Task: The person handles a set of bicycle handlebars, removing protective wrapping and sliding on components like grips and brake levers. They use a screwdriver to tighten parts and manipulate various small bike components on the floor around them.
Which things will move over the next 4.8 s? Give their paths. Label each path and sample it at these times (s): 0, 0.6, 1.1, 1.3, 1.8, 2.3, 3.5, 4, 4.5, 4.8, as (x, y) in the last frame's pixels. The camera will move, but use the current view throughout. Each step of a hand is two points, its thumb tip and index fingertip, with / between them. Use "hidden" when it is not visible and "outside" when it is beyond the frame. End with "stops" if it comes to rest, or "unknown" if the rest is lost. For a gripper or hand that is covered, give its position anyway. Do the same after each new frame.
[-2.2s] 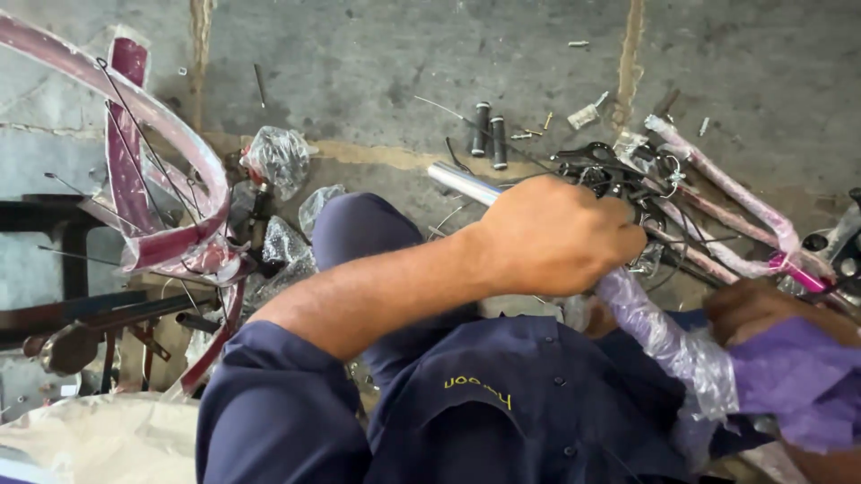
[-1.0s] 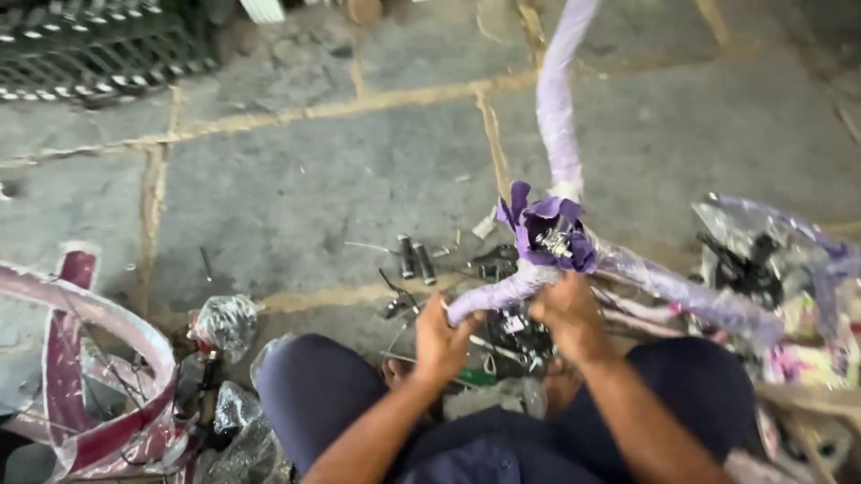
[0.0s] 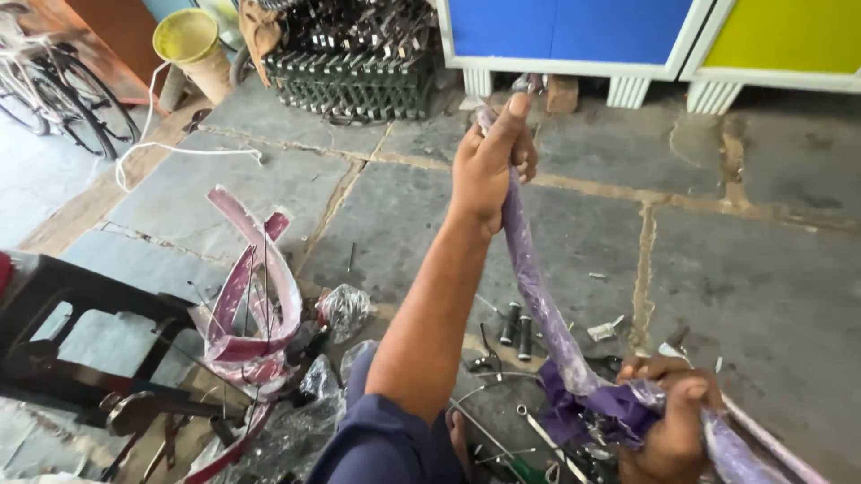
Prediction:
bicycle handlebar in purple wrapping: (619, 406) (623, 384) (628, 369) (590, 383) (548, 347) (522, 347) (562, 362) (537, 344) (573, 356) (561, 365)
left hand: (517, 103)/(513, 144) (482, 139)/(508, 150) (463, 170)/(492, 170) (492, 192)/(524, 193) (524, 279)/(540, 284) (533, 316)/(540, 323) (604, 358)/(576, 358) (559, 345)/(556, 338) (601, 373)/(595, 368) (580, 372)/(575, 370)
right hand: (701, 388)/(669, 389) (686, 360)/(662, 367) (687, 335)/(665, 347) (609, 329)/(582, 349) (552, 353)/(565, 324) (513, 338)/(526, 346) (549, 376)/(556, 359) (512, 323)/(518, 304) (566, 345)/(573, 334) (567, 356)/(575, 343)

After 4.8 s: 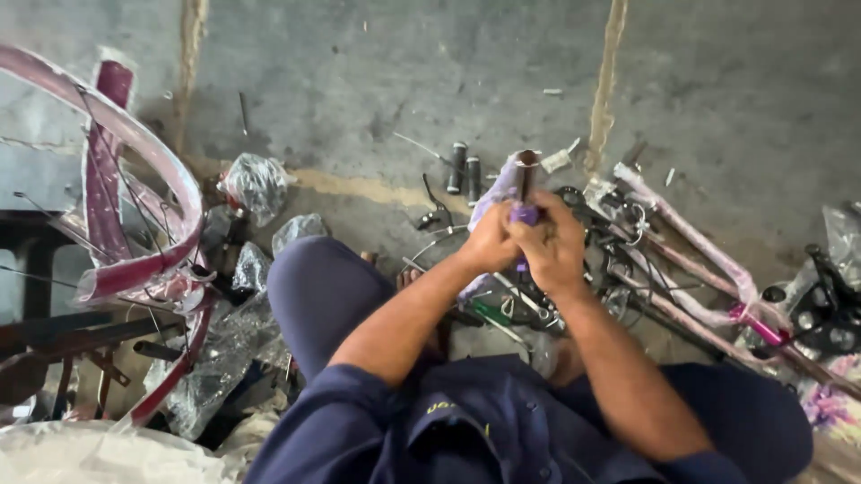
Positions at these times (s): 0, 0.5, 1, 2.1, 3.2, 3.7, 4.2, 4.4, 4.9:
bicycle handlebar in purple wrapping: (518, 226) (546, 242) (566, 230) (635, 220) (635, 224) (591, 253) (600, 217) (603, 218) (577, 247)
left hand: (539, 228)/(533, 224) (403, 148)/(469, 155) (414, 144)/(393, 156) (435, 183)/(451, 140) (446, 125)/(454, 113) (524, 173)/(499, 172) (570, 300)/(578, 282) (589, 355)/(608, 322) (605, 53)/(584, 75)
right hand: (526, 221)/(535, 200) (584, 219)/(556, 217) (571, 214)/(577, 197) (624, 214)/(658, 190) (611, 228)/(670, 196) (584, 248)/(592, 208) (588, 215)/(595, 211) (626, 197)/(609, 198) (610, 225)/(585, 221)

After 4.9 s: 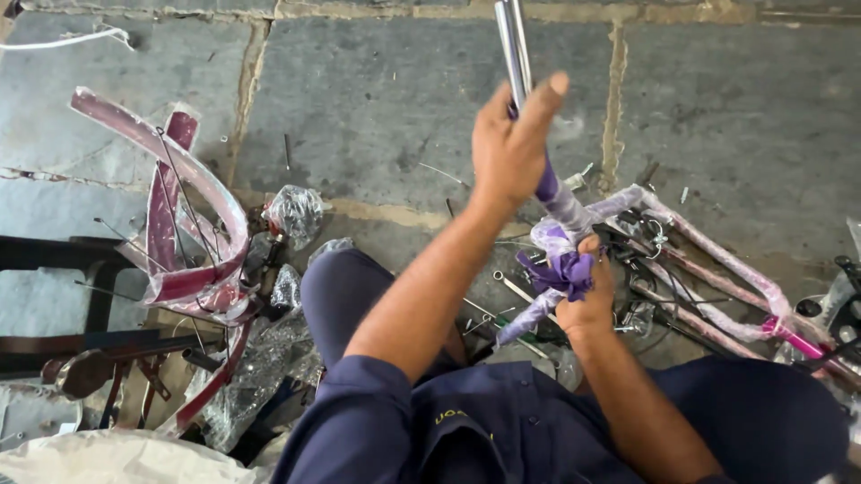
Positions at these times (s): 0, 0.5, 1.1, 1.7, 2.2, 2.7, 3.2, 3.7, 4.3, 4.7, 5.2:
bicycle handlebar in purple wrapping: (568, 258) (594, 255) (651, 227) (631, 222) (634, 232) (560, 309) (470, 333) (449, 361) (474, 348) (488, 359) (492, 362)
left hand: (559, 88)/(551, 109) (572, 130)/(564, 144) (517, 310)/(510, 290) (503, 317)/(495, 304) (497, 329)/(490, 320) (429, 369)/(422, 350) (364, 398)/(353, 347) (435, 382)/(441, 329) (467, 369)/(465, 331) (489, 367)/(484, 341) (485, 376)/(491, 341)
right hand: (600, 241)/(579, 241) (637, 229)/(591, 223) (719, 235)/(635, 208) (621, 215)/(635, 223) (668, 215)/(663, 208) (552, 345)/(546, 299) (469, 359)/(463, 343) (429, 355)/(435, 364) (471, 344)/(467, 337) (482, 350)/(489, 369) (494, 372)/(498, 379)

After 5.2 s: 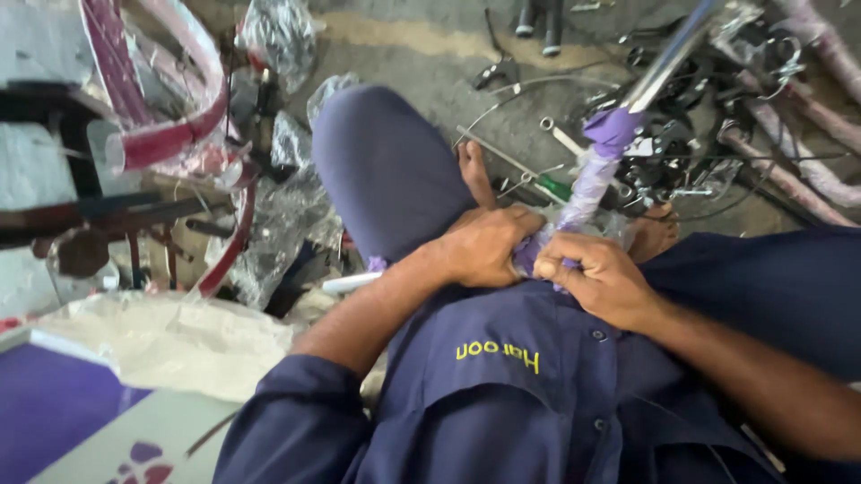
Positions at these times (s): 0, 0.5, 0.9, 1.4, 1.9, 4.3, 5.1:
bicycle handlebar in purple wrapping: (538, 253) (530, 226) (509, 96) outside (829, 1) outside (656, 161)
scrap of purple wrapping: hidden hidden hidden hidden hidden (808, 216) (570, 184)
left hand: (529, 269)/(537, 226) (515, 249)/(512, 198) (478, 154)/(476, 106) outside (710, 67)/outside (573, 164)/(552, 142) (546, 192)/(554, 179)
right hand: (542, 267)/(546, 274) (544, 232)/(549, 215) (677, 143)/(698, 100) (651, 169)/(677, 137) outside outside (639, 128)/(659, 121)

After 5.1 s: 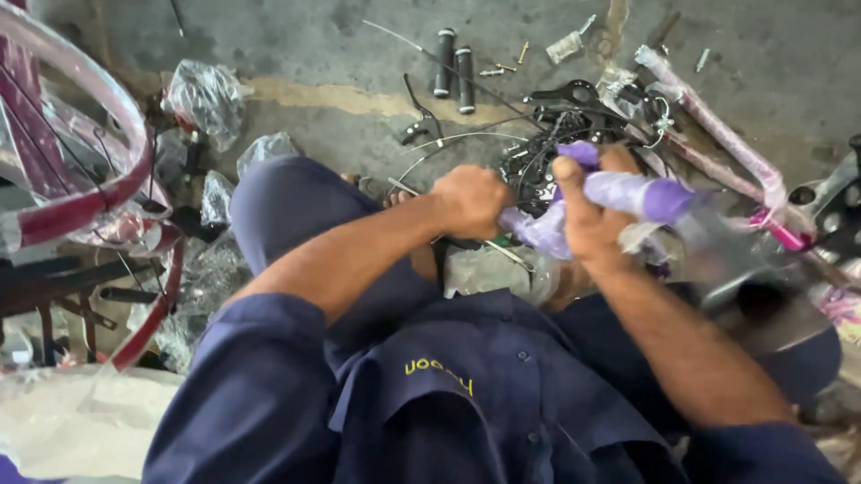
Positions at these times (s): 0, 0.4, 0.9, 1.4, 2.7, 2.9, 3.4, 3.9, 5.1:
bicycle handlebar in purple wrapping: (576, 195) (634, 111) (574, 172) (584, 138) (735, 111) (704, 124) (702, 140) stops
scrap of purple wrapping: (509, 218) hidden hidden hidden (493, 190) (491, 191) (486, 185) (463, 221) (456, 207)
left hand: (487, 226)/(494, 214) (561, 192)/(569, 141) (505, 203)/(505, 187) (544, 191)/(539, 176) (501, 208)/(480, 165) (486, 201)/(477, 174) (484, 192)/(482, 178) (479, 188)/(457, 183) (457, 202)/(424, 185)
right hand: (558, 167)/(575, 162) (634, 67)/(639, 76) (556, 130)/(578, 131) (585, 105)/(604, 94) (723, 120)/(767, 97) (701, 126)/(743, 88) (558, 271)/(557, 256) (547, 232)/(551, 224) (513, 221)/(513, 219)

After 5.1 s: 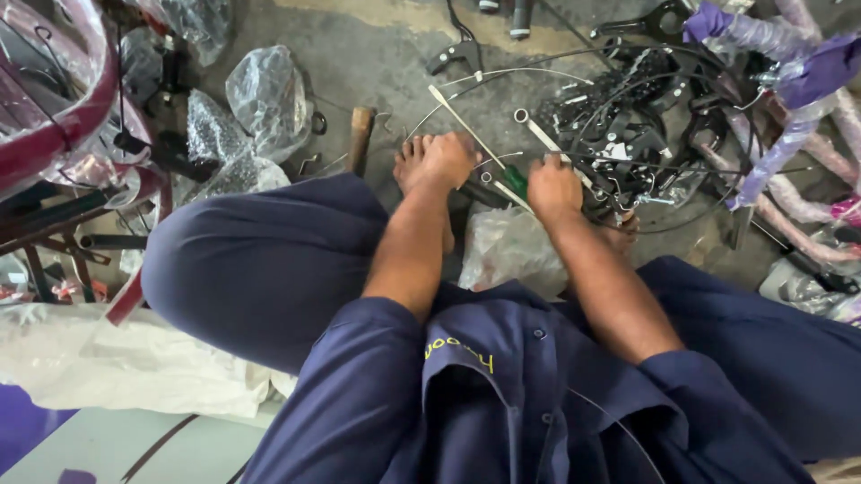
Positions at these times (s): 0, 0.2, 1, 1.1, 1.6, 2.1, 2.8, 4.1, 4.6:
green-handled screwdriver: (495, 161) (495, 166) (486, 162) (490, 162) (488, 153) (488, 153) (488, 153) (468, 148) (530, 165)
scrap of purple wrapping: (475, 164) (474, 166) (464, 153) (465, 146) (568, 108) (648, 180) hidden hidden hidden
translucent white plastic bag: (511, 250) (511, 250) (511, 250) (511, 250) (511, 250) (511, 250) (511, 250) (517, 248) (565, 255)
left hand: (476, 160)/(438, 133) (475, 155)/(447, 142) (472, 163)/(445, 146) (472, 152)/(445, 139) (558, 100)/(563, 93) (649, 144)/(656, 134) (726, 204)/(721, 140) (515, 199)/(513, 191) (657, 244)/(724, 190)
right hand: (540, 177)/(541, 175) (538, 179)/(537, 178) (531, 178)/(530, 177) (534, 181)/(529, 176) (570, 131)/(586, 113) (674, 170)/(661, 153) (720, 190)/(694, 159) (554, 277)/(551, 271) (623, 289)/(631, 283)

